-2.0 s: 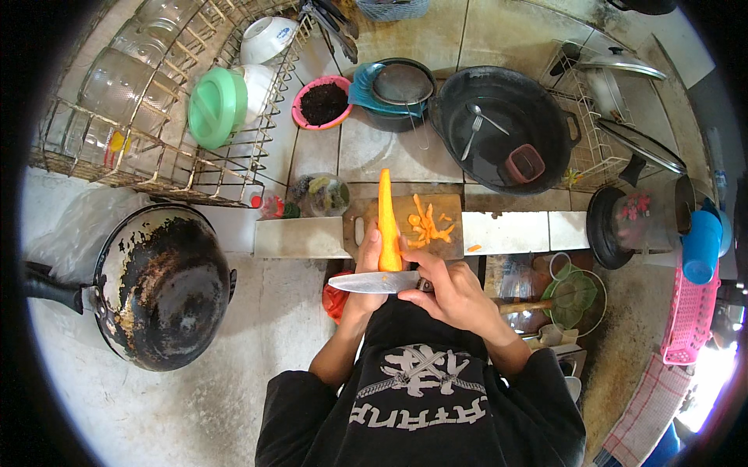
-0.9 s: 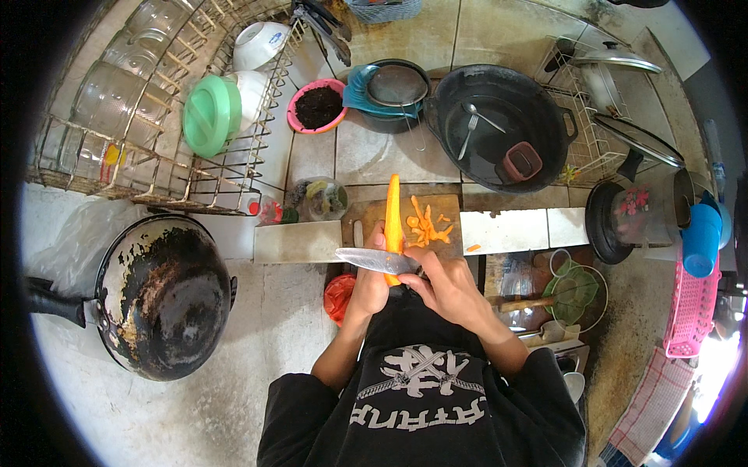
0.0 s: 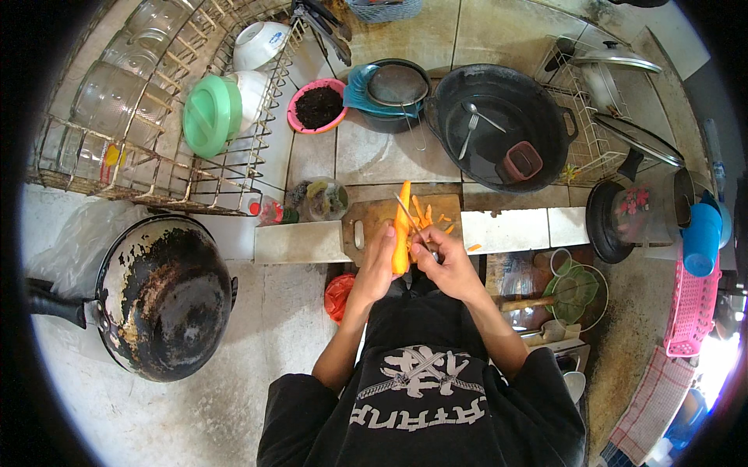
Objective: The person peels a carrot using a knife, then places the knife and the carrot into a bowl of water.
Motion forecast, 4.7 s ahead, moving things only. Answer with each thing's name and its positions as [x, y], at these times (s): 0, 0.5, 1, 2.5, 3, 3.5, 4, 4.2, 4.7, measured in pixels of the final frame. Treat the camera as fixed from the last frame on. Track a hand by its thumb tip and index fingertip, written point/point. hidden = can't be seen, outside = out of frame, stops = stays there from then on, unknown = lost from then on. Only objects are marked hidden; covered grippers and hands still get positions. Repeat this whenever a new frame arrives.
carrot: [402, 231] [386, 228] [383, 227] [400, 223] [398, 219] [392, 218] [384, 212] [383, 215] [388, 218]
kitchen knife: [416, 226] [427, 218] [395, 274] [406, 247] [416, 220] [412, 222] [387, 254] [375, 256] [379, 251]
left hand: [387, 227]/[403, 235] [371, 221]/[396, 230] [364, 222]/[389, 225] [380, 224]/[407, 231] [391, 210]/[399, 234] [388, 214]/[395, 226] [367, 208]/[390, 216] [361, 211]/[389, 218] [364, 218]/[394, 226]
right hand: [414, 250]/[415, 247] [431, 234]/[437, 228] [406, 278]/[407, 240] [412, 262]/[416, 239] [425, 234]/[428, 237] [417, 233]/[425, 235] [391, 265]/[405, 242] [380, 269]/[397, 238] [382, 265]/[403, 227]

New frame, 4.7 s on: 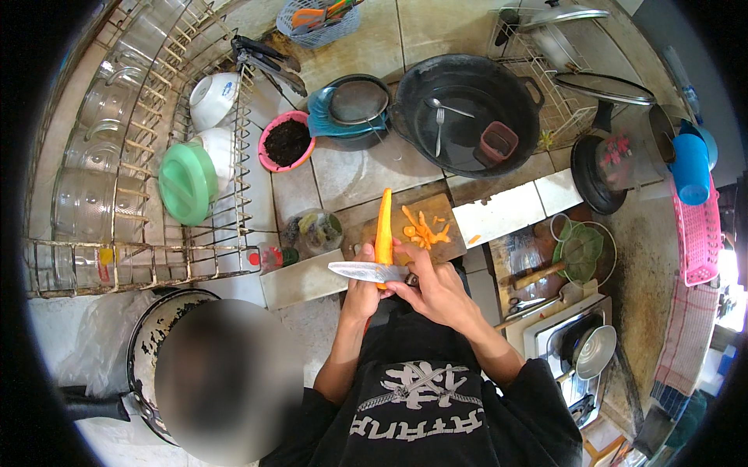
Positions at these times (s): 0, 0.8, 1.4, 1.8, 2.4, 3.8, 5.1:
carrot: [385, 238] [384, 255] [375, 237] [370, 235] [372, 236] [381, 232] [380, 227]
kitchen knife: [385, 273] [387, 257] [414, 239] [422, 236] [421, 239] [429, 239] [423, 230]
left hand: [361, 246]/[392, 244] [365, 255]/[396, 268] [363, 238]/[381, 238] [359, 235]/[378, 234] [361, 235]/[379, 236] [370, 234]/[392, 231] [372, 230]/[386, 222]
right hand: [391, 285]/[402, 245] [400, 273]/[401, 242] [424, 249]/[426, 234] [429, 255]/[431, 234] [426, 254]/[428, 241] [431, 251]/[436, 237] [422, 239]/[436, 231]

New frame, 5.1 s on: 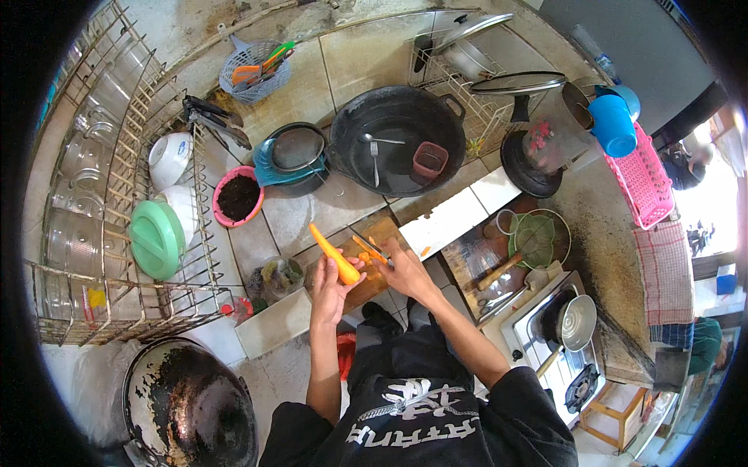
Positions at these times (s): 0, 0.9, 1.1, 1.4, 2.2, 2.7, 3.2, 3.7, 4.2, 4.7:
carrot: [335, 256] [359, 265] [367, 282] [357, 277] [352, 271] [342, 271] [339, 267] [332, 263] [354, 272] [343, 261]
kitchen knife: [376, 252] [384, 220] [381, 223] [380, 226] [383, 250] [382, 249] [376, 257] [371, 258] [399, 219] [358, 271]
left hand: [329, 259]/[341, 251] [340, 289]/[344, 268] [355, 290]/[356, 268] [359, 286]/[347, 256] [366, 290]/[340, 249] [355, 279]/[328, 242] [324, 259]/[312, 240] [318, 267]/[303, 244] [335, 284]/[344, 268] [331, 282]/[340, 261]
right hand: [377, 260]/[388, 251] [370, 248]/[369, 248] [368, 249]/[367, 246] [378, 246]/[368, 243] [405, 262]/[398, 255] [401, 259]/[392, 254] [389, 265]/[379, 272] [384, 268]/[375, 274] [382, 244]/[383, 245] [376, 282]/[373, 250]

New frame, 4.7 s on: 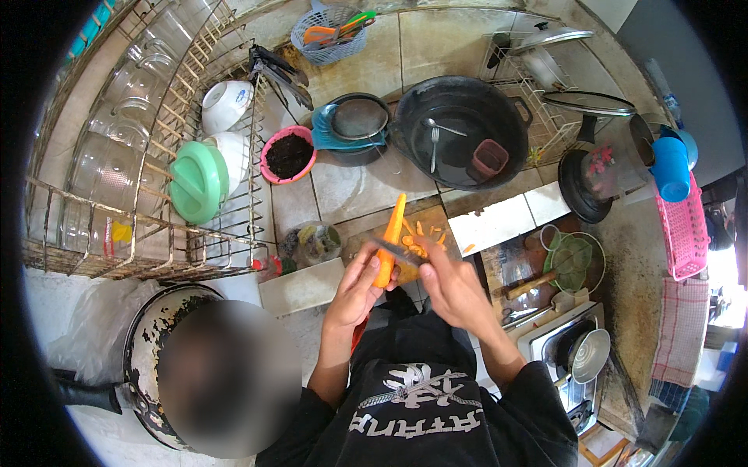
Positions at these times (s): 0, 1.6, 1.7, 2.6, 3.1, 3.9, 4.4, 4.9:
carrot: [392, 241] [395, 251] [395, 251] [395, 255] [388, 251] [391, 252] [405, 266] [399, 254]
kitchen knife: [407, 255] [395, 258] [395, 258] [423, 229] [392, 271] [390, 284] [405, 263] [397, 284]
left hand: [375, 260]/[388, 240] [387, 276]/[395, 250] [386, 275]/[394, 249] [385, 270]/[394, 246] [371, 260]/[385, 245] [372, 267]/[386, 247] [388, 284]/[402, 255] [386, 274]/[390, 244]
right hand: [422, 269]/[426, 236] [405, 273]/[418, 223] [404, 273]/[418, 226] [409, 251]/[413, 242] [408, 280]/[408, 254] [396, 299]/[410, 269] [410, 278]/[432, 247] [404, 299]/[419, 266]

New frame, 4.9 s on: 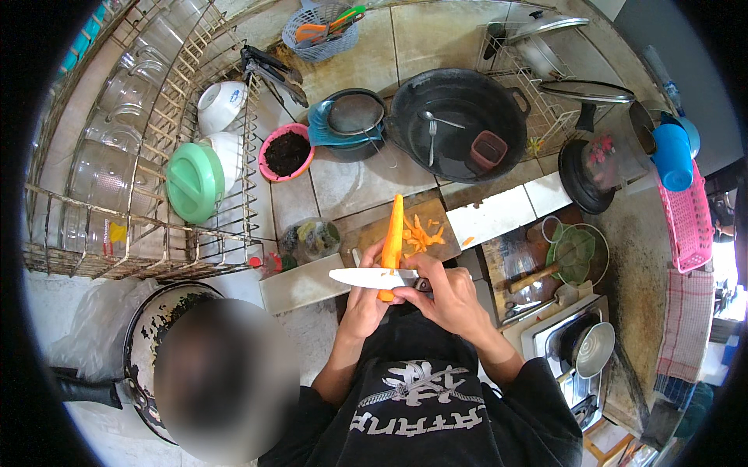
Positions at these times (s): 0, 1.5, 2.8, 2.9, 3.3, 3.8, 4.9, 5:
carrot: [393, 248] [397, 261] [385, 256] [385, 256] [369, 248] [355, 245] [366, 249] [364, 248]
kitchen knife: [390, 278] [384, 263] [371, 250] [371, 247] [382, 236] [390, 238] [412, 242] [415, 242]
left hand: [379, 268]/[384, 238] [379, 280]/[395, 258] [376, 277]/[385, 253] [376, 278]/[384, 253] [363, 264]/[367, 241] [349, 256]/[354, 237] [377, 267]/[369, 247] [377, 269]/[368, 247]
right hand: [397, 293]/[411, 260] [401, 276]/[414, 241] [391, 268]/[404, 224] [391, 265]/[401, 226] [403, 260]/[406, 229] [410, 259]/[406, 237] [419, 253]/[423, 243] [418, 252]/[423, 245]

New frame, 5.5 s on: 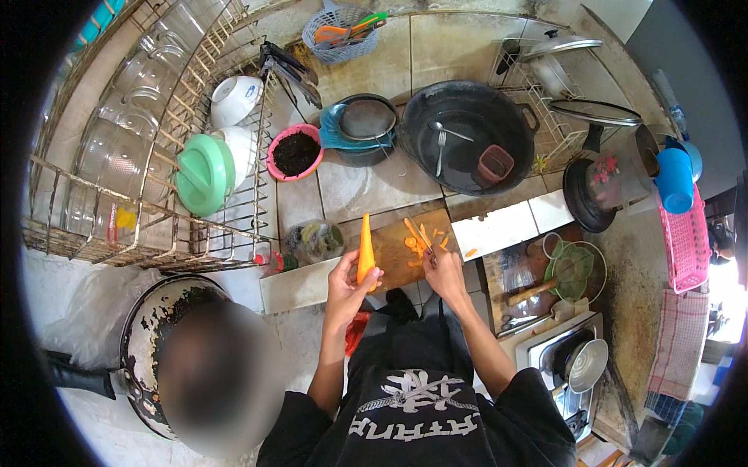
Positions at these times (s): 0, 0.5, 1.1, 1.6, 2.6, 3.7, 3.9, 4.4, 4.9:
carrot: [366, 253] [368, 248] [404, 233] [424, 215] [416, 200] [432, 165] [439, 159] [454, 161] [458, 158]
kitchen knife: [423, 242] [438, 235] [488, 223] [479, 223] [485, 226] stops
small pink plastic container: [494, 163] [494, 163] [494, 163] [494, 163] [478, 155] [440, 165] [438, 167] [457, 166] [462, 163]
left hand: [376, 271]/[368, 251] [377, 261]/[371, 246] [409, 244]/[406, 231] [431, 226]/[425, 215] [425, 206]/[419, 200] [431, 167]/[428, 160] [436, 162]/[436, 148] [440, 157]/[437, 142] [382, 209]/[381, 206]
right hand: [426, 257]/[430, 253] [441, 251]/[447, 240] [491, 243]/[496, 232] [479, 238]/[483, 226] [487, 152]/[493, 149] [454, 168]/[460, 171] [451, 171]/[457, 174] [469, 170]/[465, 167] [472, 169]/[470, 164]

